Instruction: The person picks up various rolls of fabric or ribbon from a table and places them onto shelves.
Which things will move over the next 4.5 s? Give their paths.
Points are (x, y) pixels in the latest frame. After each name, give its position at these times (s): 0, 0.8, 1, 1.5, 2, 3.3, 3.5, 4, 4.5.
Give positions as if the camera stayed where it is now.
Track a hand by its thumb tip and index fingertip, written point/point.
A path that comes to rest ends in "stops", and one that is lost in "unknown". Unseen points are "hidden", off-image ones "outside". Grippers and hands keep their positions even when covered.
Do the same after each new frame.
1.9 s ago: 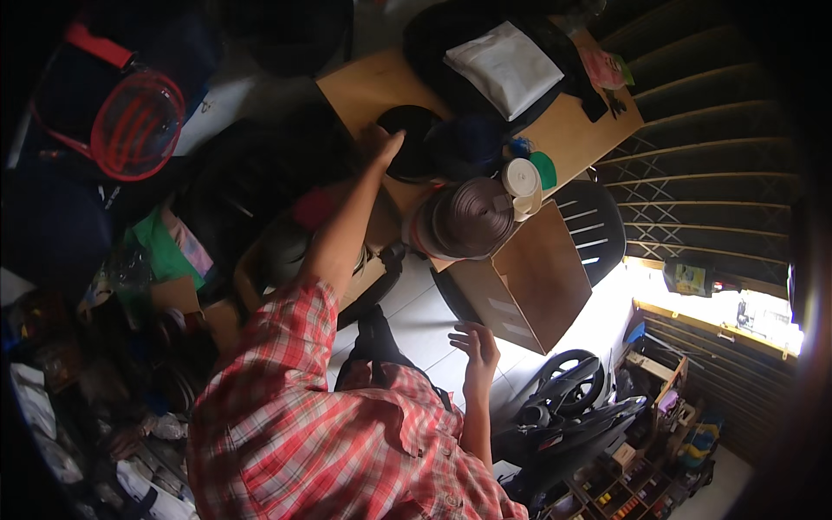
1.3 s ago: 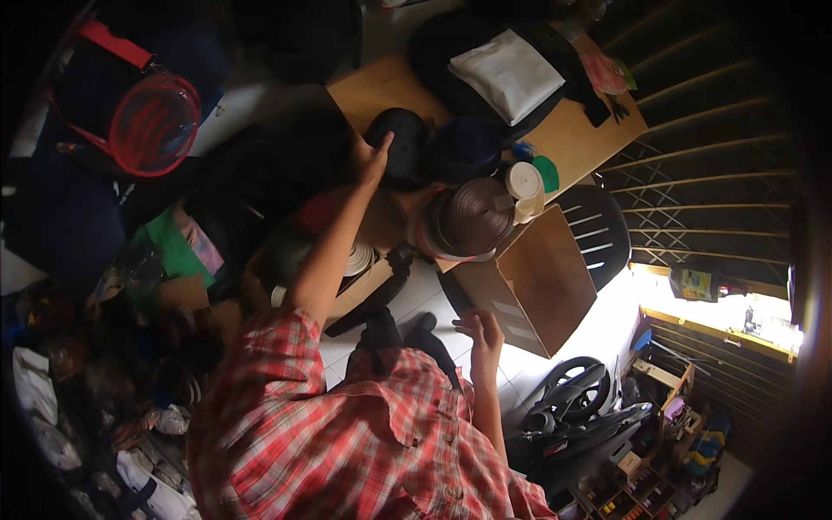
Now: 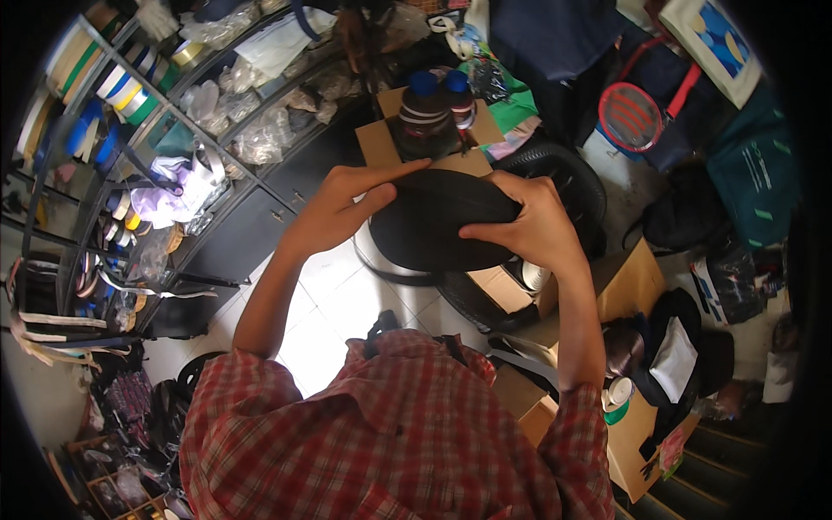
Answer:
large black webbing roll: (442, 221) (342, 218) (344, 206) (395, 214) (430, 204) (419, 245) (413, 264) (389, 311) (280, 282)
left hand: (398, 191)/(414, 166) (225, 212)/(234, 205) (264, 212)/(271, 205) (317, 215)/(343, 213) (354, 212)/(376, 209) (405, 253)/(391, 220) (396, 270)/(380, 242) (365, 293)/(366, 282) (241, 296)/(241, 295)
right hand: (469, 233)/(476, 195) (364, 212)/(360, 181) (355, 186)/(364, 166) (420, 190)/(424, 180) (455, 181)/(455, 170) (422, 250)/(436, 224) (416, 263)/(426, 239) (389, 286)/(397, 279) (274, 273)/(284, 250)

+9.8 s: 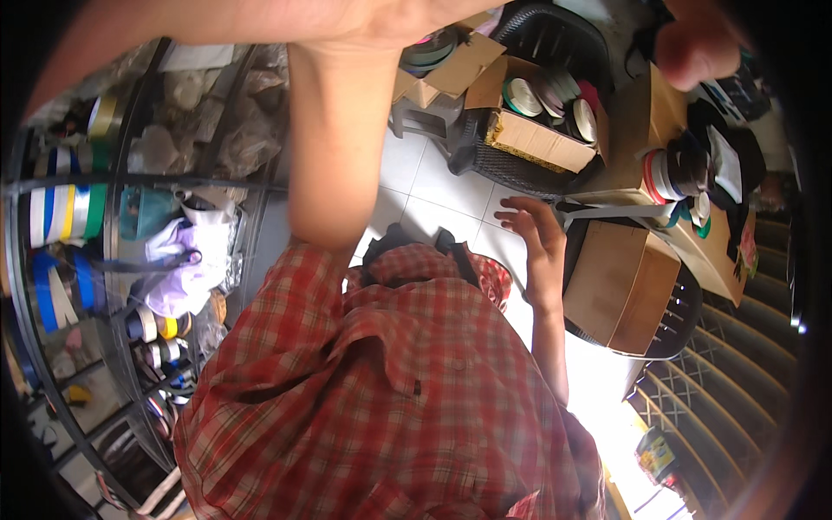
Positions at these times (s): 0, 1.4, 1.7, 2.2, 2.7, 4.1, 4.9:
small dark brown webbing roll: hidden (707, 178) (707, 178) (704, 181) (663, 118) (672, 119) (672, 119)
large brown webbing roll: hidden (683, 183) (683, 183) (683, 183) (683, 183) (700, 159) (719, 113)
left hand: (498, 120)/(623, 34) (609, 88)/(605, 101) (668, 144)/(662, 147) (691, 187)/(714, 179) (662, 134)/(665, 106) (686, 145)/(684, 133) (718, 109)/(713, 96)
right hand: (522, 215)/(511, 205) (645, 207)/(633, 201) (686, 223)/(677, 218) (693, 214)/(688, 212) (688, 213)/(687, 213) (711, 176)/(718, 180) (733, 140)/(733, 133)

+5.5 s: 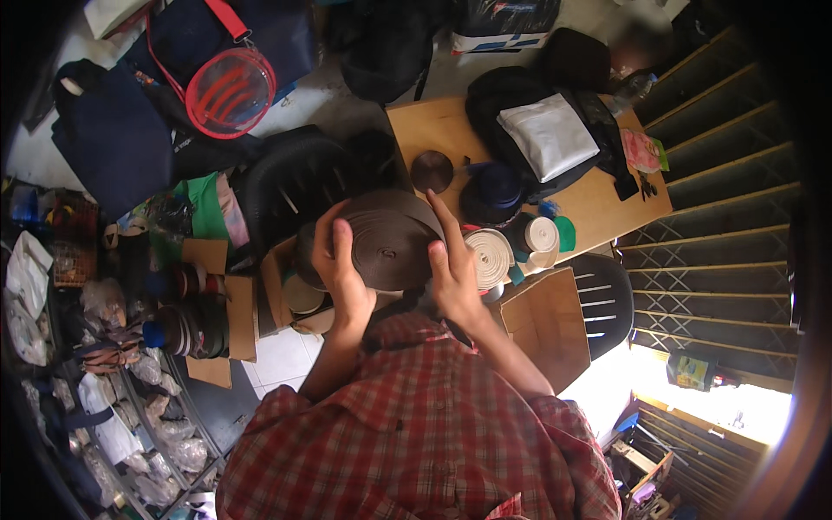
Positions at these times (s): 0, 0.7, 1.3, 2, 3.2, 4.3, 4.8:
large brown webbing roll: (387, 242) (408, 252) (409, 260) (426, 222) (438, 179) stops
cream webbing roll: (485, 257) (485, 257) (485, 257) (485, 257) (480, 262) (481, 261) (442, 160)
left hand: (351, 219)/(357, 203) (390, 206)/(396, 215) (401, 226)/(402, 212) (409, 230)/(397, 218) (461, 233)/(452, 220) (457, 250)/(435, 235) (419, 161)/(409, 152)
right hand: (422, 243)/(432, 196) (438, 237)/(440, 205) (432, 244)/(435, 216) (445, 226)/(468, 212) (513, 251)/(513, 245) (486, 278)/(492, 268) (462, 173)/(467, 163)

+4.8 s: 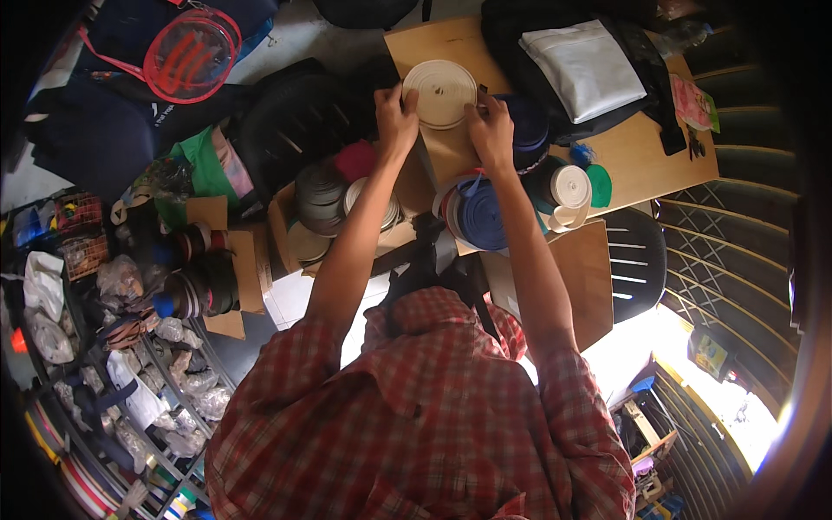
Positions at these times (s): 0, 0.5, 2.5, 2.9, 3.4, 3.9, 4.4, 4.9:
navy blue webbing roll: (485, 217) (485, 217) (581, 321) (615, 352) (586, 348) (509, 278) (446, 123) (440, 85)
left hand: (416, 94)/(405, 84) (420, 90)/(407, 85) (555, 302)/(560, 283) (612, 331)/(617, 303) (563, 318)/(573, 293) (472, 241)/(478, 206) (410, 128)/(400, 110) (418, 75)/(405, 75)
right hand: (469, 107)/(477, 94) (476, 115)/(476, 105) (582, 319)/(586, 300) (622, 341)/(640, 321) (602, 336)/(604, 323) (529, 268)/(540, 238) (481, 122)/(483, 117) (451, 92)/(477, 98)

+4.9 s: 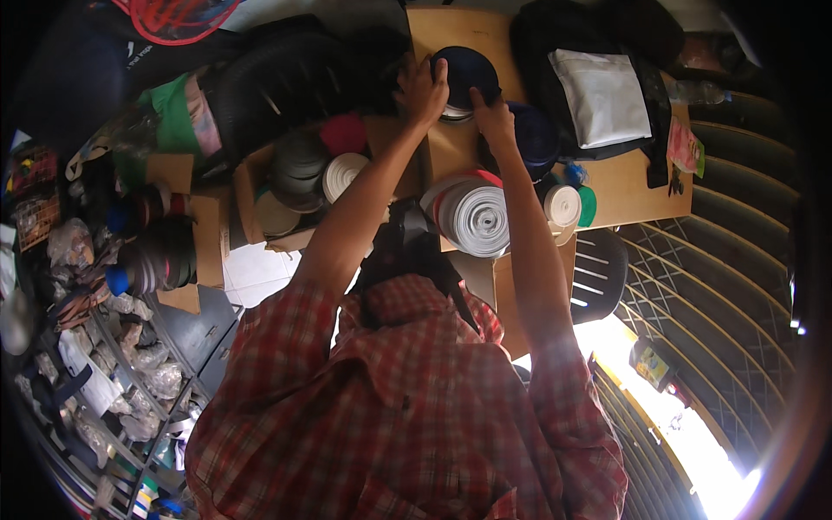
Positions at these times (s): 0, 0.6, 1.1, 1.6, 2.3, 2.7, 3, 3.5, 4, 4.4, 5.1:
light gray webbing roll: (480, 220) (484, 220) (503, 226) (648, 323) (606, 376) (609, 365) (634, 363) (616, 285) (508, 122) (472, 68) (466, 80)
left hand: (443, 63)/(425, 57) (459, 186)/(452, 174) (490, 219)/(487, 193) (646, 286)/(647, 251) (589, 322)/(594, 310) (581, 339)/(585, 313) (612, 342)/(624, 300) (554, 281)/(554, 241) (447, 107)/(442, 86) (441, 68)/(424, 57) (417, 120)/(408, 109)
right hand: (471, 88)/(491, 99) (502, 233)/(513, 231) (513, 240)/(528, 228) (650, 304)/(665, 273) (609, 359)/(631, 327) (633, 350)/(641, 322) (644, 364)/(655, 334) (645, 301)/(631, 277) (534, 143)/(531, 131) (488, 85)/(492, 86) (512, 187)/(511, 189)

